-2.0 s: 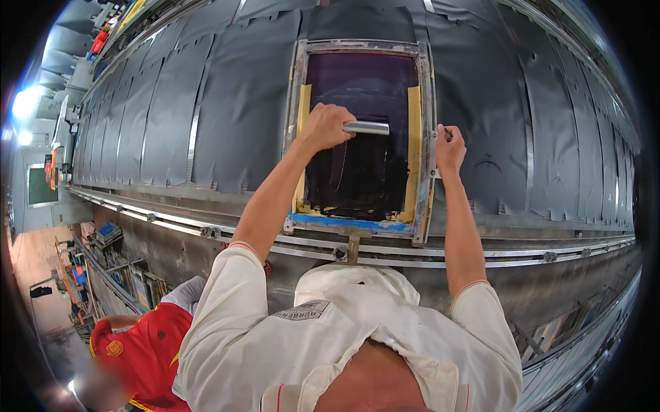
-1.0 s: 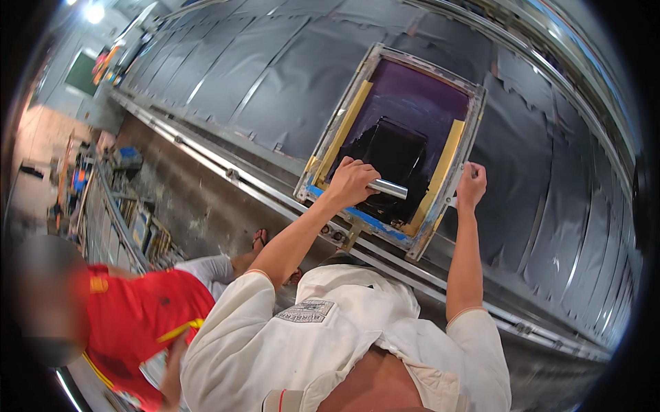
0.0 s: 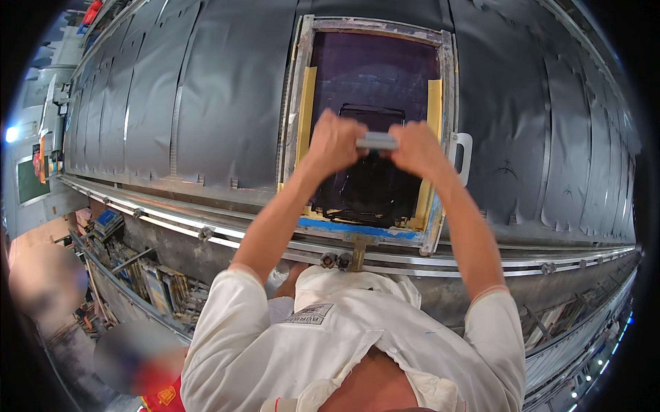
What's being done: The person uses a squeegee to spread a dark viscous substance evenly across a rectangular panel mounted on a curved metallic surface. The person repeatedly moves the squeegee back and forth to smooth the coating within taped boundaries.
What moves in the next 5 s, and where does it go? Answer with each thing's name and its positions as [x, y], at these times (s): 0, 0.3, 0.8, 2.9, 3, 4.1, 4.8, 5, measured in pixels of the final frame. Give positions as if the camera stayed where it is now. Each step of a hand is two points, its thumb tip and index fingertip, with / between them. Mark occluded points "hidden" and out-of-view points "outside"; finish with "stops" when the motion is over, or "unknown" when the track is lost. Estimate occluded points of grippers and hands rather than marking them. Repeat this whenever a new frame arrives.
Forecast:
metal-handled squeegee with blue blade: [373, 142] [374, 152] [376, 132] [297, 172] [295, 162] [311, 93] [315, 142] [304, 102]
metal screen-printing frame with purple mesh: [371, 131] [371, 131] [371, 131] [295, 124] [292, 123] [290, 121] [290, 121] [296, 121]
left hand: [364, 149]/[359, 143] [364, 158]/[361, 151] [367, 141]/[362, 134] [277, 176]/[284, 166] [277, 166]/[283, 157] [305, 107]/[297, 97] [303, 148]/[300, 137] [293, 111]/[293, 102]
right hand: [383, 156]/[394, 145] [386, 164]/[398, 155] [388, 144]/[395, 137] [396, 110]/[400, 109] [392, 110]/[399, 107] [329, 107]/[336, 100] [401, 103]/[413, 95] [405, 112]/[407, 113]

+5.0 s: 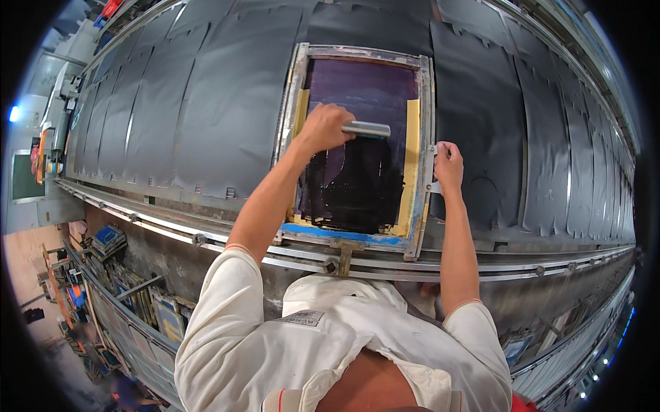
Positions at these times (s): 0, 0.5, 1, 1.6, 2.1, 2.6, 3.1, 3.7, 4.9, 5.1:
metal-handled squeegee with blue blade: [362, 129] [356, 192] [298, 203] [308, 71] [303, 99] [311, 37] [270, 176] [407, 112] [398, 212] [426, 171]
metal screen-printing frame with purple mesh: [358, 146] [351, 135] [303, 134] [333, 134] [333, 134] [333, 134] [333, 134] [390, 121] [396, 168] [404, 171]
left hand: [351, 137]/[352, 128] [336, 205]/[346, 186] [282, 210]/[292, 196] [298, 79]/[298, 70] [295, 97]/[295, 88] [302, 46]/[300, 39] [268, 180]/[265, 170] [397, 122]/[402, 108] [395, 216]/[394, 207] [418, 179]/[416, 166]
right hand: [441, 145]/[441, 146] [453, 127]/[450, 128] [397, 118]/[395, 119] [345, 61]/[351, 59] [312, 96]/[314, 91] [319, 43]/[323, 39] [276, 189]/[285, 164] [482, 122]/[481, 125] [463, 168]/[463, 165] [449, 168]/[452, 158]

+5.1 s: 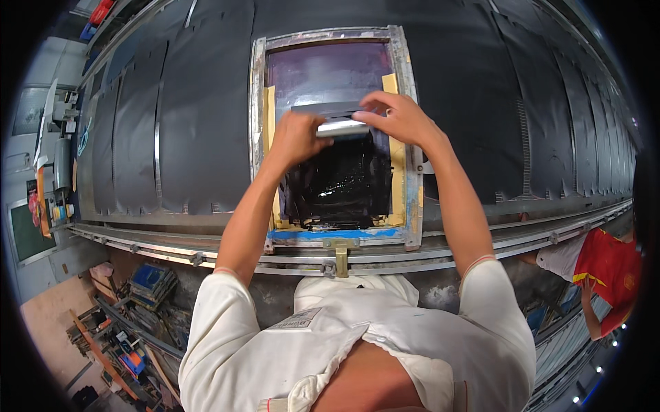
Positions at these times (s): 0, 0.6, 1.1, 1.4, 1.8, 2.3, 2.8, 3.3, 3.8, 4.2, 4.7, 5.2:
metal-handled squeegee with blue blade: [339, 129] [334, 177] [328, 104] [333, 184] [330, 147] [346, 193] [258, 195] [266, 189] [254, 108] [266, 167] [263, 104] [270, 175]
metal screen-printing frame with purple mesh: [334, 135] [334, 135] [334, 135] [334, 135] [334, 135] [340, 132] [257, 134] [261, 135] [238, 137] stops
left hand: [329, 142]/[324, 127] [326, 184]/[323, 173] [323, 118]/[319, 103] [324, 188]/[323, 178] [321, 161]/[318, 146] [324, 204]/[336, 188] [248, 205]/[249, 192] [253, 195]/[256, 183] [247, 122]/[245, 110] [257, 175]/[255, 165] [258, 118]/[255, 106] [261, 181]/[262, 170]
right hand: [361, 117]/[371, 105] [350, 179]/[353, 171] [344, 116]/[346, 106] [348, 187]/[348, 178] [416, 118]/[424, 112] [433, 98]/[433, 104] [341, 88]/[347, 90] [355, 99]/[363, 104] [268, 116]/[275, 104] [281, 173]/[287, 160] [279, 114]/[283, 104] [304, 136]/[312, 117]

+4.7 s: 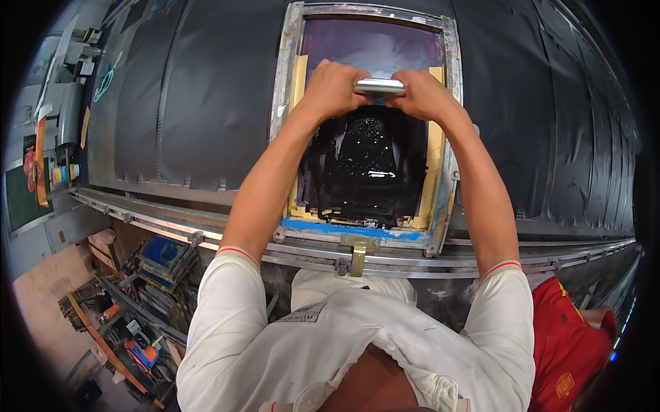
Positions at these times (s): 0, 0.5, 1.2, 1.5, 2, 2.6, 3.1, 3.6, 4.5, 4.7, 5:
metal-handled squeegee with blue blade: [376, 88] [370, 164] [356, 107] [354, 184] [385, 180] [255, 84] [270, 150] [276, 74] [266, 87] [264, 95] [246, 163]
metal screen-printing frame with purple mesh: [366, 122] [366, 122] [360, 109] [350, 120] [421, 143] [219, 115] [219, 115] [219, 115] [262, 109] [254, 107] [210, 116]
left hand: [368, 101]/[367, 87] [355, 168]/[362, 158] [337, 120]/[350, 109] [334, 190]/[347, 178] [380, 186]/[381, 178] [251, 99]/[249, 88] [262, 153]/[260, 147] [270, 91]/[264, 82] [256, 95]/[259, 87] [252, 102]/[259, 93] [237, 169]/[240, 159]
right hand: [393, 104]/[396, 93] [418, 135]/[426, 118] [454, 100]/[455, 105] [457, 97]/[455, 101] [458, 119]/[455, 119] [262, 92]/[278, 79] [285, 156]/[291, 145] [287, 91]/[292, 81] [362, 82]/[371, 86] [362, 82]/[372, 88] [349, 66]/[356, 69]

